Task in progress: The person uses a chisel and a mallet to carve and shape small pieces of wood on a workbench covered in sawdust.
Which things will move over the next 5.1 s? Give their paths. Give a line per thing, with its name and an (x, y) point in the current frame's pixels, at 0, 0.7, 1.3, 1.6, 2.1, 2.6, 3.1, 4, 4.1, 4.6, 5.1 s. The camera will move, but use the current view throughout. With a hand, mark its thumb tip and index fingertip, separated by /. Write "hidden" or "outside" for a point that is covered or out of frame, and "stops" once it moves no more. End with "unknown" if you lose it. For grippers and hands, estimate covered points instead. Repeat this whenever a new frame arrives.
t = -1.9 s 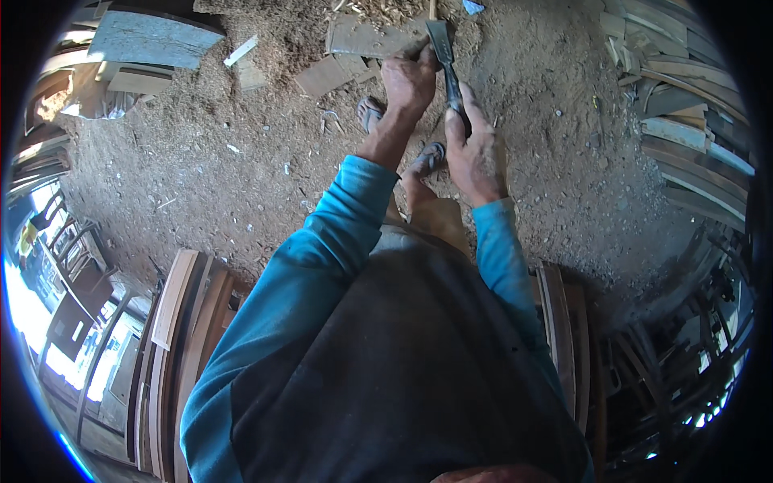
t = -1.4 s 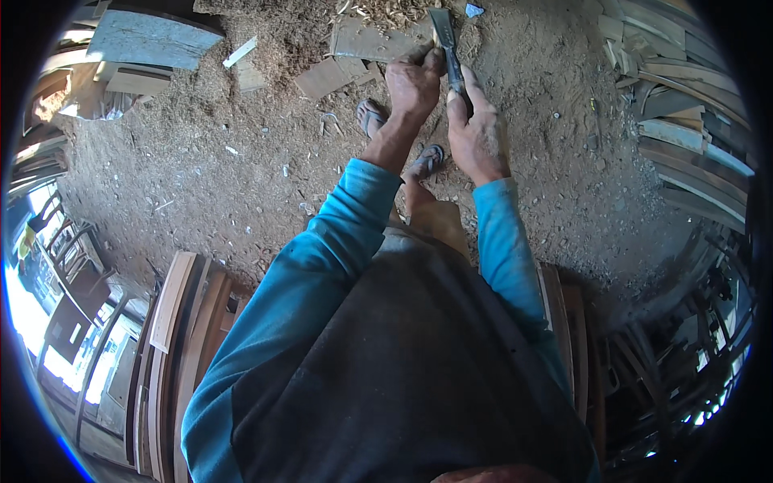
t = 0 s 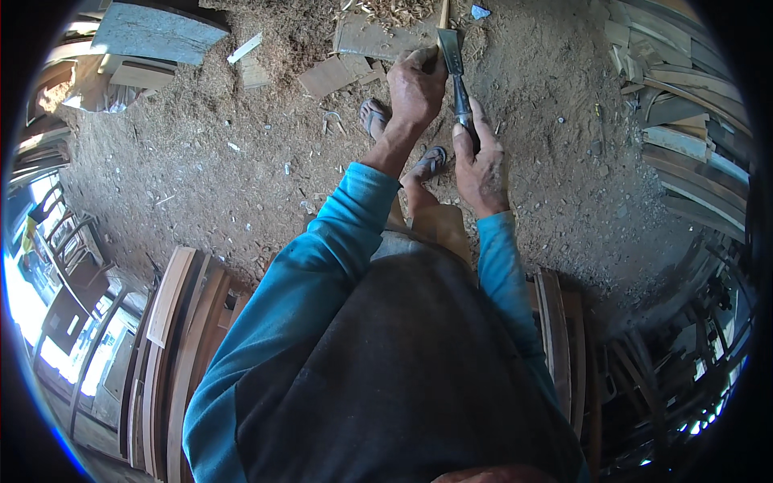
dark-handled metal chisel: (459, 87) (453, 85) (464, 57) (460, 83) (457, 44) (455, 59) (450, 86) (454, 89) (455, 85) (458, 83) (457, 40)
thin tapered wooden peg: (443, 21) (439, 17) (443, 33) (445, 19) (442, 35) (439, 38) (438, 19) (442, 22) (444, 20) (445, 20) (440, 35)
right hand: (459, 126)/(471, 98) (452, 116)/(466, 86) (460, 88)/(474, 64) (457, 120)/(470, 93) (451, 77)/(467, 57) (456, 88)/(469, 63) (454, 122)/(465, 96) (456, 128)/(469, 103) (456, 121)/(470, 98) (454, 119)/(469, 94) (462, 72)/(473, 58)

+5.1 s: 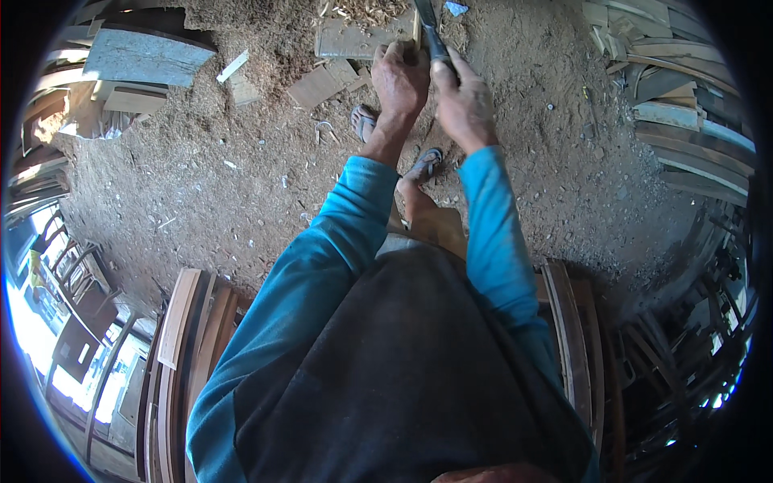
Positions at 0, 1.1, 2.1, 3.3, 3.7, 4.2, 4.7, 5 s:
dark-handled metal chisel: (432, 34) (426, 40) (429, 42) (433, 78) (430, 47) (426, 51) (427, 75) (429, 41)
thin tapered wooden peg: (417, 31) (414, 31) (412, 31) (408, 18) (409, 27) (409, 27) (412, 16) (413, 27)
right hand: (441, 64)/(451, 50) (425, 72)/(442, 53) (433, 68)/(447, 49) (439, 112)/(450, 91) (433, 77)/(446, 61) (430, 79)/(445, 64) (433, 107)/(445, 89) (434, 70)/(448, 59)

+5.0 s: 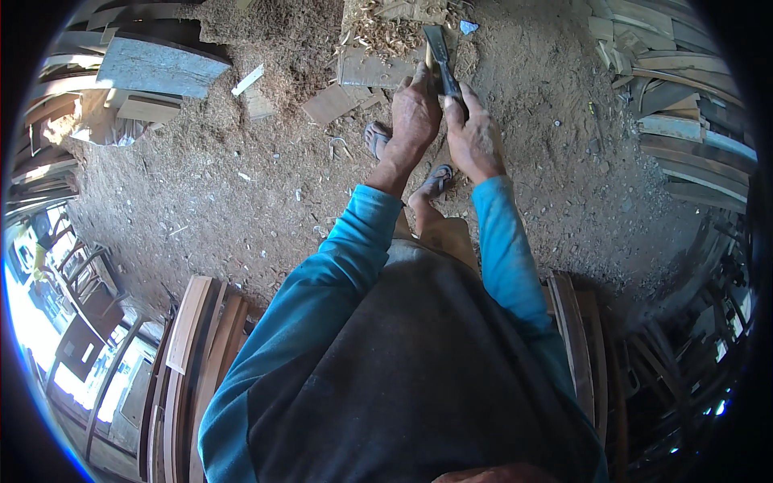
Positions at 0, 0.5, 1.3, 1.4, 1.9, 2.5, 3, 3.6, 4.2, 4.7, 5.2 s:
dark-handled metal chisel: (444, 71) (446, 96) (444, 84) (444, 75) (466, 74) (550, 145) (579, 178) (596, 149) (611, 116) (622, 102) (630, 90)
thin tapered wooden peg: (429, 56) (429, 40) (431, 35) (430, 57) (413, 81) (367, 29) outside outside outside stops
left hand: (434, 84)/(428, 67) (431, 85)/(426, 64) (436, 88)/(426, 66) (436, 86)/(427, 65) (399, 106)/(412, 100) (377, 63)/(379, 61) outside outside outside outside outside
right hand: (449, 101)/(461, 87) (449, 125)/(462, 110) (447, 113)/(461, 95) (445, 103)/(460, 86) (469, 108)/(465, 114) (506, 244)/(510, 248) (580, 188)/(576, 188) (586, 171)/(581, 178) (618, 119)/(614, 125) (623, 107)/(621, 111) (638, 102)/(637, 104)

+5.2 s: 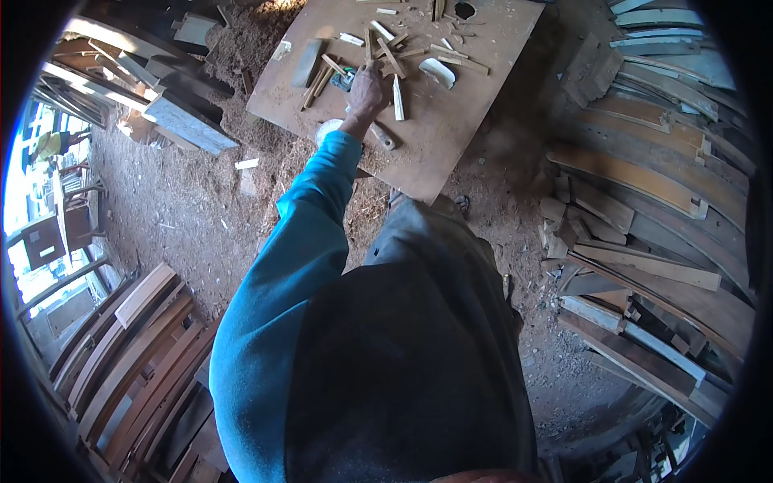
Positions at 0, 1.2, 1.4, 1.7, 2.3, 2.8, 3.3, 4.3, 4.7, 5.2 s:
dark-handled metal chisel: (507, 293) (483, 305) (492, 296) (474, 305) (439, 322) (392, 289) (385, 295) (327, 336) (311, 319) (306, 295)
flat pale wooden stick: (390, 57) (352, 85) (317, 136) (295, 199) (268, 251) (242, 276) (242, 293) (250, 338) (289, 295) (315, 240)
left hand: (391, 77)/(379, 67) (332, 82)/(332, 65) (300, 131)/(295, 104) (271, 197)/(265, 170) (253, 245)/(250, 227) (248, 274)/(253, 266) (235, 296)/(237, 289) (252, 348)/(257, 328) (281, 300)/(291, 282) (313, 250)/(324, 243)
right hand: (507, 306)/(511, 306) (474, 312)/(476, 319) (484, 301)/(490, 310) (465, 317)/(475, 303) (421, 293)/(430, 290) (392, 297)/(398, 297) (389, 301)/(390, 302) (325, 351)/(326, 349) (308, 337)/(313, 333) (305, 317)/(316, 301)

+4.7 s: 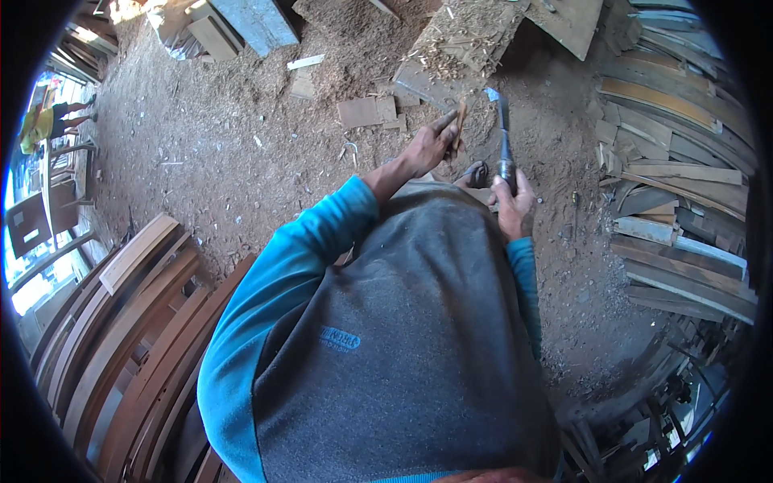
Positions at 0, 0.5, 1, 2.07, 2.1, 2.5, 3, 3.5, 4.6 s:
dark-handled metal chisel: (505, 145) (474, 131) (471, 109) (473, 116) (473, 112) (457, 106) (471, 120) (470, 127) (474, 101)
flat pale wooden stick: (459, 124) (463, 85) (465, 83) (471, 87) (470, 84) (459, 76) (466, 83) (467, 85) (467, 93)
left hand: (453, 127)/(453, 115) (461, 96)/(468, 93) (461, 94)/(470, 95) (467, 100)/(473, 99) (466, 100)/(471, 99) (461, 101)/(462, 97) (460, 94)/(467, 99) (464, 96)/(471, 104) (465, 99)/(468, 106)
right hand: (495, 177)/(497, 173) (473, 161)/(484, 141) (469, 132)/(478, 115) (468, 132)/(478, 117) (467, 131)/(477, 116) (453, 131)/(466, 115) (467, 139)/(477, 125) (466, 152)/(477, 134) (469, 123)/(480, 107)

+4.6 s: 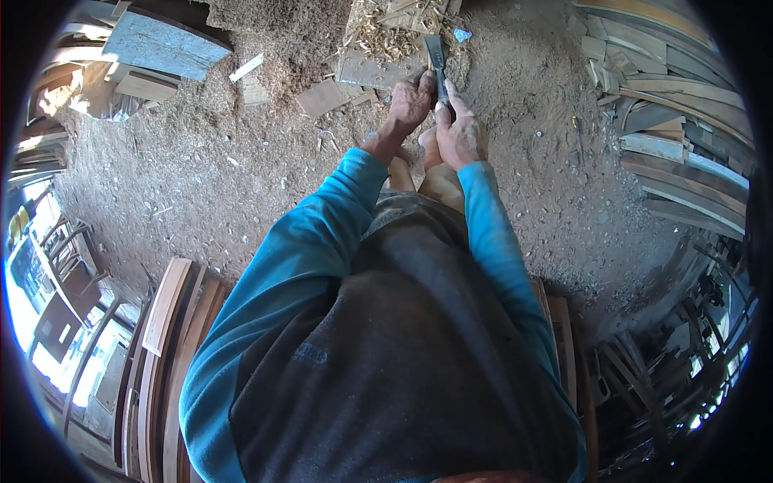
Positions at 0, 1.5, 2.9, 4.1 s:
dark-handled metal chisel: (441, 77) (442, 79) (438, 104) (473, 84)
flat pale wooden stick: (430, 63) (427, 60) (425, 52) (426, 86)
left hand: (430, 73)/(436, 77) (424, 72)/(435, 73) (424, 75)/(424, 59) (428, 98)/(442, 95)
right hand: (441, 107)/(449, 81) (445, 108)/(451, 89) (441, 135)/(449, 110) (452, 116)/(456, 111)

